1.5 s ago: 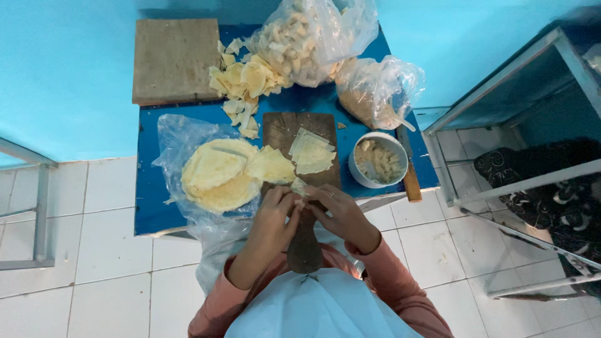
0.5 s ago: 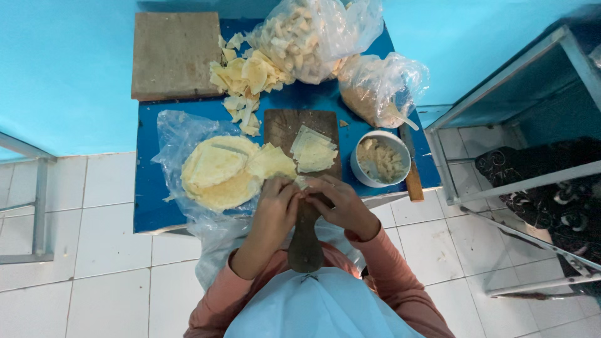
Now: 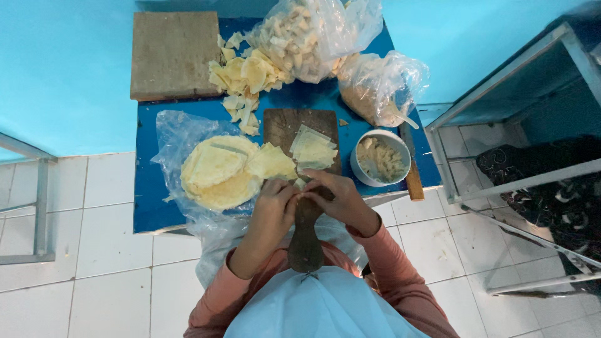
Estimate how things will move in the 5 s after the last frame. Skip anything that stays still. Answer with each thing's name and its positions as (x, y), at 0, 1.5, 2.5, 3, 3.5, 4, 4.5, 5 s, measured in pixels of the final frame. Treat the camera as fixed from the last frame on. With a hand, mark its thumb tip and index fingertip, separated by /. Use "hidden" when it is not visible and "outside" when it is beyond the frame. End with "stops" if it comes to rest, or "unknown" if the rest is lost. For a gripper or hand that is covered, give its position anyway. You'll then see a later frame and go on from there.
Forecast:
pale pastry wrapper piece: (300, 184) (298, 180) (309, 181) outside hidden hidden hidden hidden
pale pastry wrapper piece: (315, 150) (315, 150) (315, 150) (315, 150) (315, 150) (317, 149) (309, 183) (305, 189)
white plastic spoon: (404, 116) (404, 116) (404, 116) (404, 116) (404, 116) (398, 102) (394, 101) (389, 108)
left hand: (295, 199)/(297, 191) (294, 189)/(296, 181) (309, 187)/(300, 165) (310, 168)/(304, 150) (298, 160)/(290, 155) (306, 159)/(300, 151) (296, 187)/(293, 171) (286, 194)/(283, 180)
right hand: (308, 196)/(303, 170) (310, 187)/(298, 168) (315, 188)/(317, 153) (389, 31)/outside (403, 121)/(415, 92) (406, 97)/(413, 81) (401, 95)/(405, 80) (402, 100)/(407, 86)

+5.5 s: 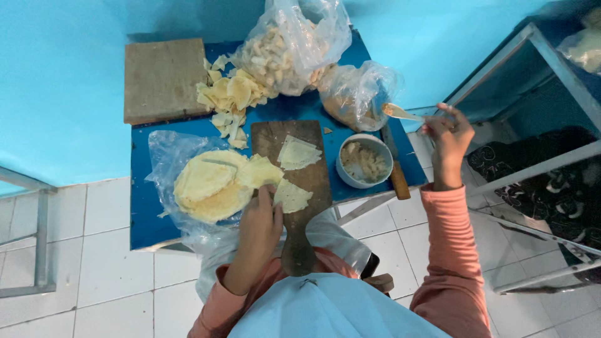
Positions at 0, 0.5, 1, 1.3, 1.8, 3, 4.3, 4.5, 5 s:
white plastic spoon: (402, 114) (315, 198) (307, 194) (308, 194) (309, 193) (376, 118) stops
left hand: (279, 204)/(272, 190) (276, 203)/(271, 193) (276, 205)/(276, 193) (278, 209)/(288, 192) (280, 213)/(290, 198) (276, 204)/(280, 194) (286, 209)/(289, 199) stops
right hand: (432, 119)/(439, 105) (345, 195)/(346, 178) (335, 197)/(338, 187) (335, 197)/(337, 185) (336, 195)/(338, 187) (403, 122)/(409, 101) (298, 210)/(298, 188) (305, 217)/(295, 191) (299, 214)/(297, 191)

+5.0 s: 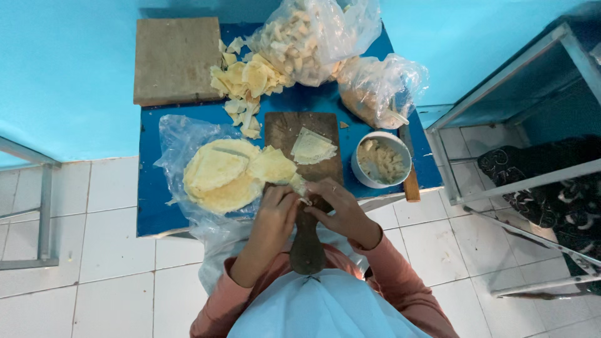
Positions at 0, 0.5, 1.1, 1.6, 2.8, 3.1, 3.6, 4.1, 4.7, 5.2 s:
pale pastry wrapper piece: (301, 189) (299, 188) (300, 180) (300, 186) (298, 176) (309, 185) (366, 89) hidden hidden hidden
pale pastry wrapper piece: (312, 146) (312, 146) (312, 146) (312, 146) (312, 146) (312, 146) (312, 146) (312, 146) (318, 146) (323, 173)
white plastic spoon: (398, 115) (398, 115) (398, 115) (398, 115) (398, 115) (398, 115) (398, 115) (398, 115) (394, 100) (394, 108)
left hand: (296, 204)/(298, 195) (292, 198)/(293, 193) (291, 191)/(293, 185) (294, 200)/(295, 194) (290, 185)/(289, 168) (308, 190)/(297, 165) (299, 185)/(289, 162) (306, 153)/(295, 142) (298, 152)/(295, 144) (310, 168)/(304, 155)
right hand: (309, 209)/(309, 186) (306, 195)/(305, 185) (310, 188)/(302, 176) (308, 197)/(302, 178) (308, 180)/(313, 166) (316, 193)/(319, 155) (377, 91)/(370, 44) (406, 101)/(421, 78) (399, 96)/(406, 74) (403, 98)/(411, 81)

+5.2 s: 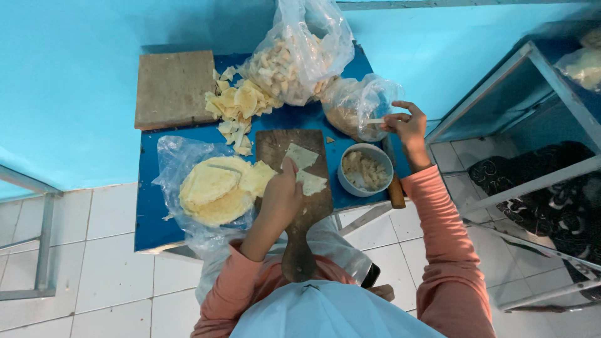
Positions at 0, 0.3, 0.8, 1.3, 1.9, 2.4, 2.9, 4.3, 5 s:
pale pastry wrapper piece: (311, 183) (304, 207) (297, 212) (297, 212) (300, 212) (300, 212) (300, 211) (299, 209) (293, 206)
white plastic spoon: (374, 121) (390, 121) (366, 180) (317, 212) (316, 209) (319, 207) (385, 157) (382, 125) (382, 125)
left hand: (300, 182)/(294, 169) (293, 211)/(286, 195) (284, 218)/(278, 209) (284, 220)/(282, 209) (287, 226)/(295, 213) (287, 229)/(294, 215) (287, 221)/(288, 212) (293, 227)/(295, 215) (294, 234)/(295, 222)
right hand: (385, 114)/(391, 98) (418, 120)/(427, 106) (401, 182)/(403, 162) (345, 211)/(348, 196) (346, 212)/(354, 199) (349, 212)/(357, 199) (420, 163)/(430, 153) (312, 218)/(315, 192) (308, 228)/(300, 207)

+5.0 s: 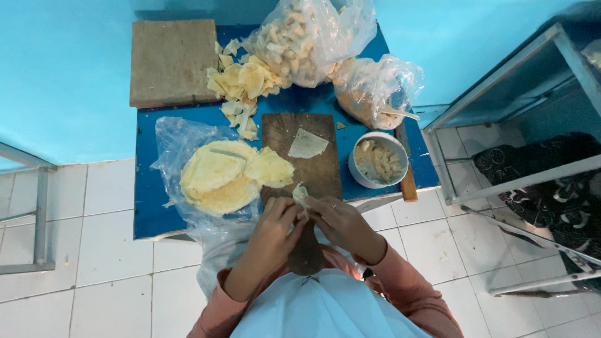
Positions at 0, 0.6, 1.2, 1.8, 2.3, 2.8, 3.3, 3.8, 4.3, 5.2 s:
pale pastry wrapper piece: (301, 197) (302, 195) (303, 194) (303, 190) (304, 193) (299, 184) (303, 179) (346, 156) (330, 9) (330, 9)
white plastic spoon: (399, 113) (399, 113) (399, 113) (399, 113) (399, 113) (399, 113) (399, 113) (399, 113) (399, 113) (393, 96)
left hand: (300, 224)/(301, 212) (295, 212)/(300, 203) (299, 212)/(301, 204) (296, 198)/(297, 194) (296, 198)/(297, 193) (296, 192)/(294, 187) (296, 186)/(293, 171) (300, 180)/(293, 165) (298, 152)/(284, 138) (296, 141)/(296, 123)
right hand: (314, 218)/(307, 197) (313, 211)/(309, 183) (311, 210)/(308, 178) (307, 201)/(304, 176) (319, 200)/(319, 174) (309, 191)/(303, 170) (310, 184)/(315, 158) (350, 163)/(334, 123) (409, 66)/(415, 37) (401, 93)/(407, 76)

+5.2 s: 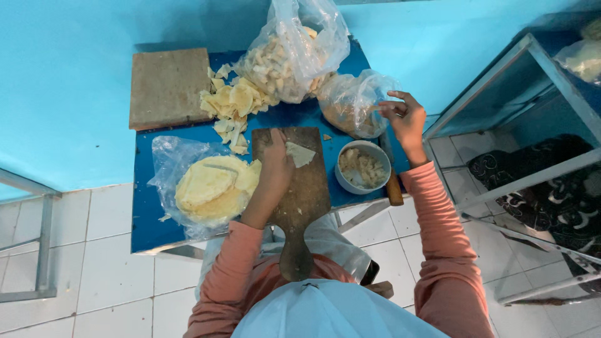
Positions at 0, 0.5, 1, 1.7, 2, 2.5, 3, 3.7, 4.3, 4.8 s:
pale pastry wrapper piece: (300, 154) (299, 155) (300, 155) (306, 180) (292, 197) (286, 205) stops
white plastic spoon: (376, 108) (370, 117) (375, 116) (401, 129) (366, 176) (307, 198) (299, 206) (371, 117) stops
left hand: (287, 154)/(285, 137) (289, 161)/(280, 141) (290, 155)/(285, 135) (297, 172)/(291, 163) (283, 204)/(277, 190) (276, 213)/(271, 198) (273, 209)/(269, 198) (276, 210)/(278, 198) (283, 214)/(282, 207) (282, 215)/(284, 204)
right hand: (384, 104)/(387, 89) (377, 111)/(376, 96) (397, 108)/(397, 97) (431, 130)/(429, 118) (392, 171)/(389, 156) (330, 196)/(329, 183) (331, 220)/(321, 216) (393, 121)/(395, 101) (308, 209)/(305, 182) (304, 208)/(306, 177)

